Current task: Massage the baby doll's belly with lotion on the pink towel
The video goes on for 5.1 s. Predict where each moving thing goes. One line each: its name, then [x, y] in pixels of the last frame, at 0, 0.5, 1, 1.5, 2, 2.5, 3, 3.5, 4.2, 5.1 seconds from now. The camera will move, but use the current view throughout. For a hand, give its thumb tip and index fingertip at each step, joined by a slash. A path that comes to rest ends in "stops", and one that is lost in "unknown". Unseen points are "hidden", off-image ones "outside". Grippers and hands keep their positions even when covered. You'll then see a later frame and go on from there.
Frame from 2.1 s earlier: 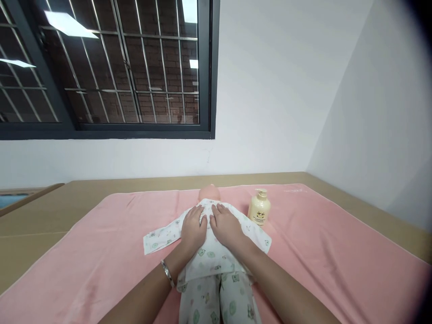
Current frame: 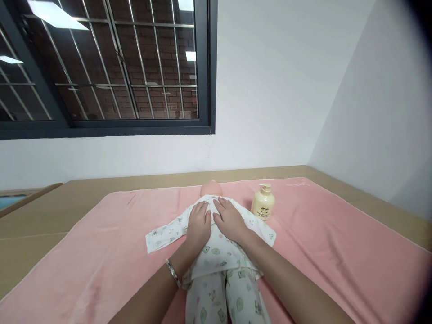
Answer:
right hand: [215, 212]/[214, 200] [215, 214]/[215, 204] [216, 210]/[215, 202] [217, 215]/[215, 215] [216, 212]/[215, 201] [217, 212]/[214, 201] [216, 212]/[215, 200] [217, 211]/[215, 201] [216, 211]/[214, 204] [216, 220]/[212, 210]

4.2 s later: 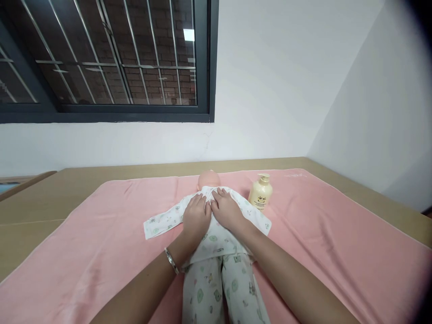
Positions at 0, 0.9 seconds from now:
right hand: [213, 200]/[211, 193] [213, 209]/[209, 199]

